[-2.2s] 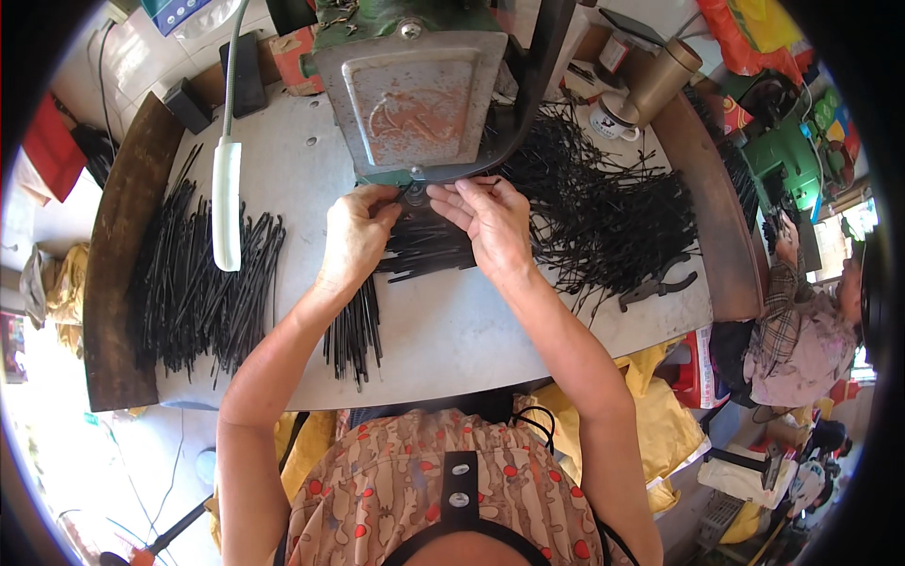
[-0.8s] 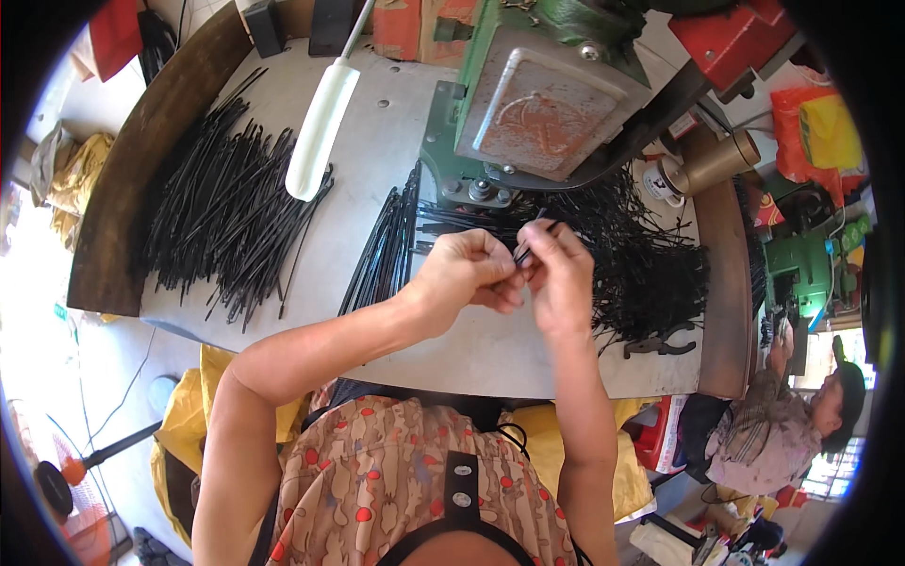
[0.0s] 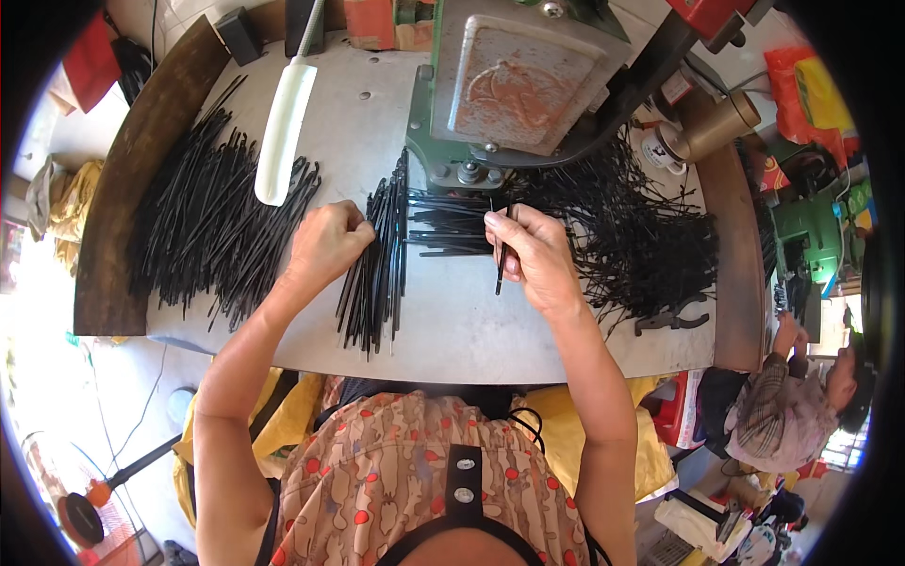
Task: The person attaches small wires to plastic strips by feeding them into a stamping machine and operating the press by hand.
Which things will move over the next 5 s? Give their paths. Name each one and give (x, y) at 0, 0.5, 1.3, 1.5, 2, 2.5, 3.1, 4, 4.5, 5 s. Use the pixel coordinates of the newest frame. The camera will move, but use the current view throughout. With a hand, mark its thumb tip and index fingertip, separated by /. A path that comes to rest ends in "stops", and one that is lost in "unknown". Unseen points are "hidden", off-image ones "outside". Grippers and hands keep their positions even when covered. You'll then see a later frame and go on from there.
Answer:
short black strip: (502, 258) (494, 224) (496, 225) (496, 223) (459, 220) (467, 194) (475, 166) (474, 166) (460, 180) (430, 234)
long black strip: hidden (410, 190) (420, 188) (380, 205) (433, 266) (468, 189) (456, 164) (455, 164) (459, 174) (413, 237)
left hand: (363, 224)/(353, 226) (425, 188)/(429, 169) (434, 188)/(441, 168) (425, 187)/(441, 163) (455, 242)/(447, 261) (467, 249)/(471, 198) (444, 152)/(447, 167) (443, 160)/(449, 174) (428, 159)/(436, 169) (445, 189)/(448, 187)
right hand: (494, 215)/(497, 235) (484, 184)/(491, 207) (480, 180)/(486, 200) (481, 180)/(487, 200) (471, 189)/(467, 200) (526, 190)/(518, 189) (531, 162)/(516, 159) (523, 170)/(515, 171) (628, 249)/(632, 230) (529, 219)/(521, 202)

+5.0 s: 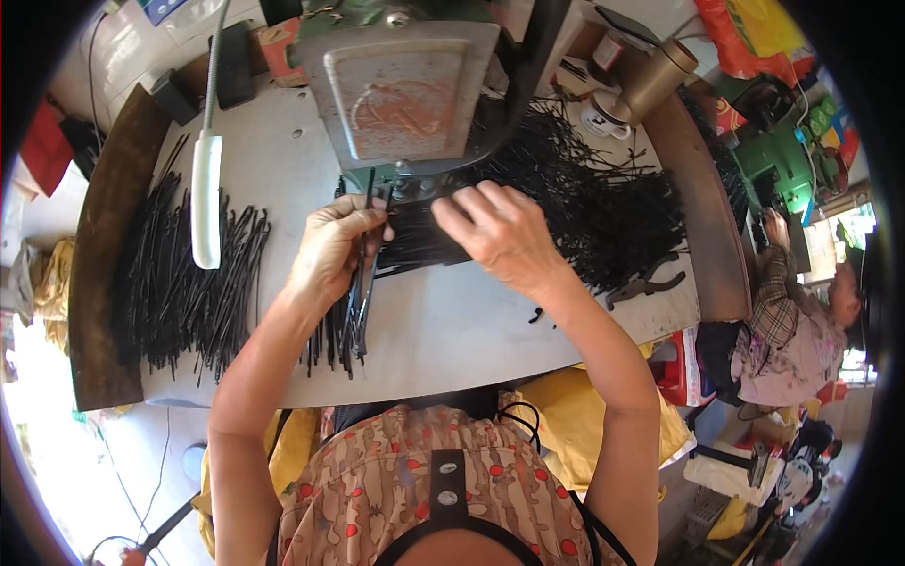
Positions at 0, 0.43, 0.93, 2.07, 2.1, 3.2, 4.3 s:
long thin black wire: (488, 262) (466, 270) (473, 265) (462, 269) (460, 270) (423, 274) hidden
left hand: (381, 209)/(384, 206) (382, 223)/(387, 190) (388, 224)/(391, 187) (390, 223)/(389, 193) (388, 222)/(386, 197) (397, 204)/(379, 197) (283, 253)/(284, 221)
right hand: (469, 219)/(457, 205) (419, 194)/(421, 205) (413, 184)/(412, 202) (411, 193)/(410, 205) (413, 196)/(412, 208) (405, 196)/(404, 209) (535, 201)/(532, 196)

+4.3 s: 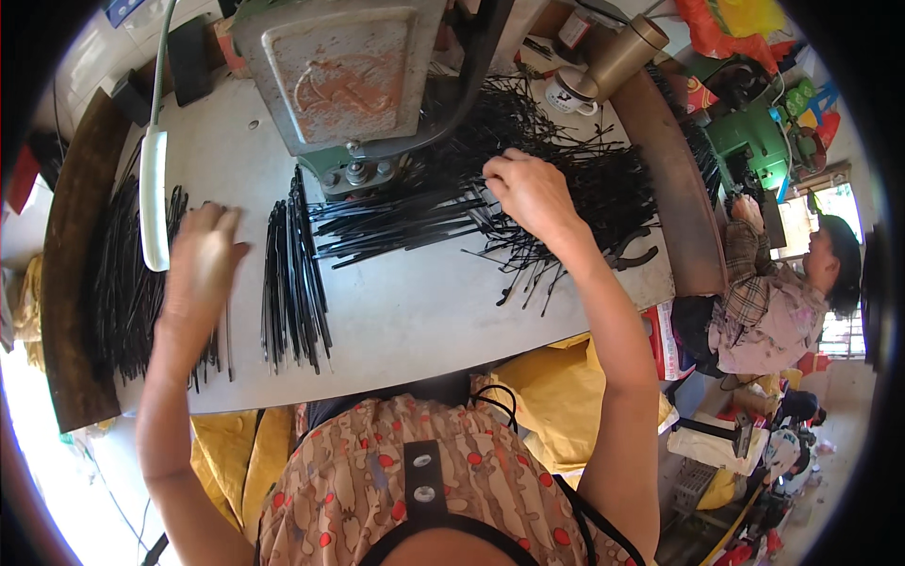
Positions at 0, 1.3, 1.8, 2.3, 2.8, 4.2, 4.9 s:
short black strip: hidden (324, 237) (302, 249) (326, 186) (333, 184) (403, 209) (418, 163)
short thin black wire: hidden (484, 171) (467, 159) (377, 178) (374, 173) hidden hidden
long black strip: hidden hidden hidden hidden hidden (275, 237) (307, 205)
left hand: (241, 250)/(240, 216) (334, 240)/(334, 227) (303, 231)/(309, 229) (322, 197)/(327, 180) (330, 195)/(335, 178) (286, 246)/(277, 242) (314, 210)/(314, 192)
right hand: (498, 180)/(495, 176) (483, 171)/(490, 167) (471, 177)/(468, 163) (381, 188)/(380, 193) (373, 179)/(373, 181) (387, 171)/(383, 187) (419, 163)/(411, 166)

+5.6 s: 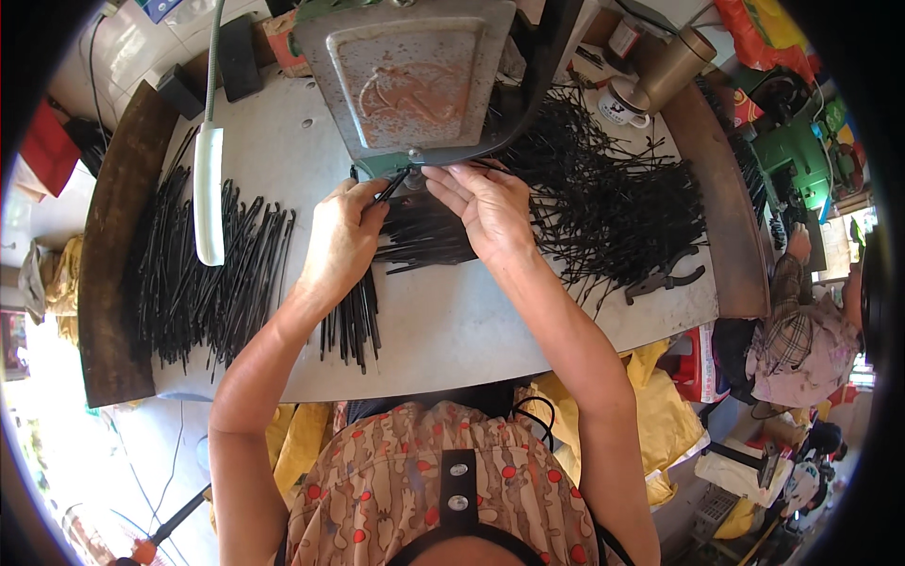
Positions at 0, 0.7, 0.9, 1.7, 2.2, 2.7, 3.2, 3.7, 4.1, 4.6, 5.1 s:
short black strip: (460, 167) (460, 166) (468, 165) (425, 224) (447, 165) (433, 163) (424, 164) (421, 164) (421, 171) (414, 149) (412, 157)
long black strip: (373, 202) (361, 204) (360, 201) (396, 272) (410, 172) (403, 168) (398, 167) (395, 169) (394, 172) (378, 152) (381, 155)
left hand: (381, 206)/(384, 185) (368, 226)/(382, 181) (362, 227)/(382, 175) (413, 263)/(408, 280) (406, 227)/(410, 231) (385, 160)/(393, 173) (384, 159)/(393, 173) (385, 165)/(396, 178) (385, 166)/(394, 179) (362, 148)/(369, 155) (361, 156)/(359, 152)
right hand: (457, 162)/(450, 156) (458, 163)/(454, 156) (474, 164)/(469, 159) (430, 205)/(429, 208) (493, 153)/(487, 156) (484, 147)/(474, 150) (481, 147)/(471, 148) (483, 147)/(472, 156) (503, 192)/(505, 182) (576, 518)/(556, 508) (676, 535)/(690, 518)

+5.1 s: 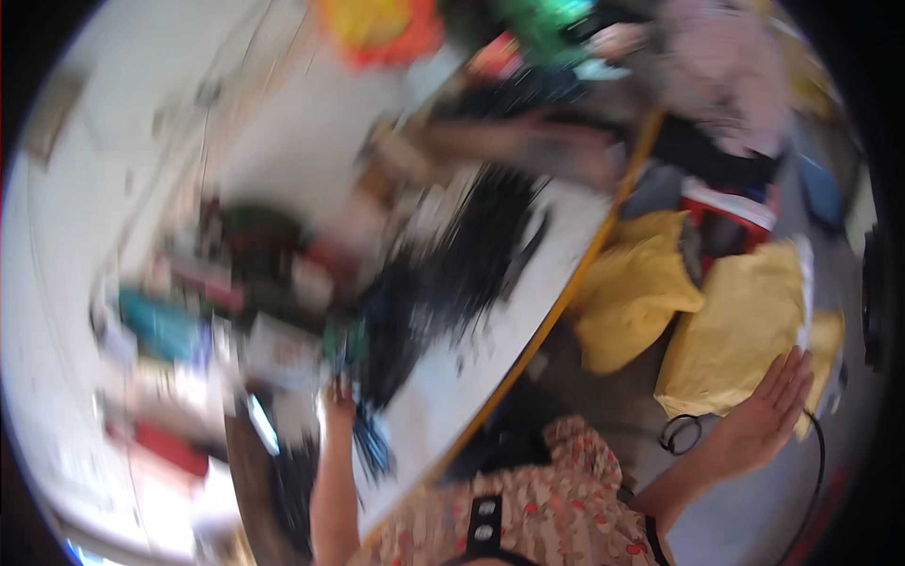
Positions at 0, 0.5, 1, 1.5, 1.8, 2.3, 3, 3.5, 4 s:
short black strip: (353, 364) (356, 368) (359, 372) (375, 397) (361, 426) (360, 411) (367, 407) stops
long black strip: (340, 375) (343, 376) (346, 376) (360, 393) (353, 412) (351, 420) (363, 422) (359, 422) (366, 419)
long thin black wire: hidden hidden hidden hidden (440, 342) (409, 374) (402, 376) stops
left hand: (345, 381)/(345, 379) (336, 381)/(337, 378) (335, 378)/(340, 378) (336, 390)/(342, 388) (351, 395)/(350, 398) (349, 393)/(355, 389) (351, 397)/(354, 378) stops
right hand: (787, 402)/(798, 359) (375, 418)/(360, 404) (454, 293)/(453, 291) (434, 325)/(433, 320) (433, 344)/(427, 343) (369, 378)/(372, 371) (353, 368)/(361, 374) stops

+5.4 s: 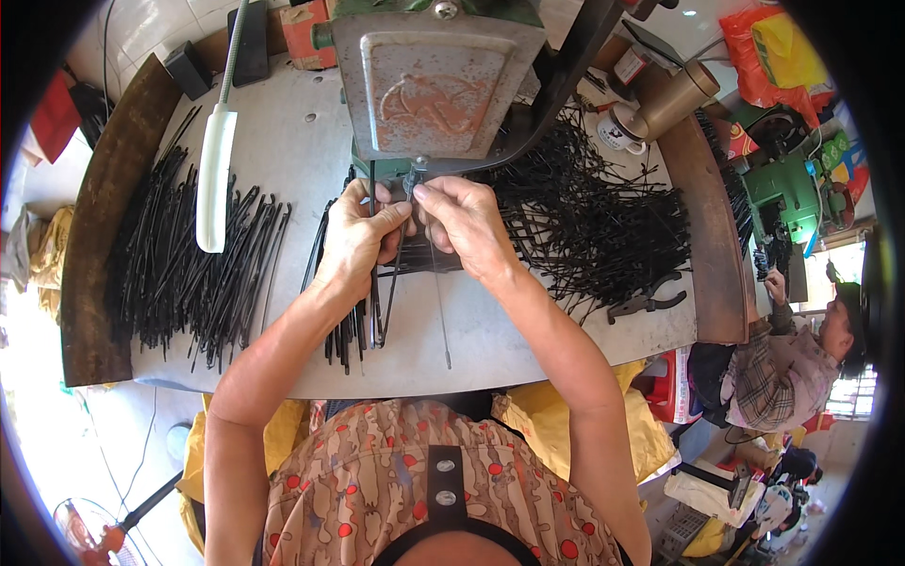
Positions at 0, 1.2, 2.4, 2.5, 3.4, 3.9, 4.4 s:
short black strip: hidden hidden (386, 232) (385, 233) (392, 194) (393, 191) (414, 205)
short thin black wire: hidden hidden (454, 217) (453, 217) (463, 177) (462, 177) (462, 195)
left hand: (409, 204)/(386, 199) (314, 233)/(318, 211) (407, 249)/(402, 240) (406, 248)/(401, 238) (383, 212)/(383, 201) (387, 206)/(389, 192) (415, 219)/(404, 213)
right hand: (421, 189)/(416, 204) (545, 220)/(542, 214) (477, 214)/(474, 207) (474, 212)/(471, 206) (466, 174)/(459, 171) (464, 170)/(457, 170) (468, 191)/(467, 190)

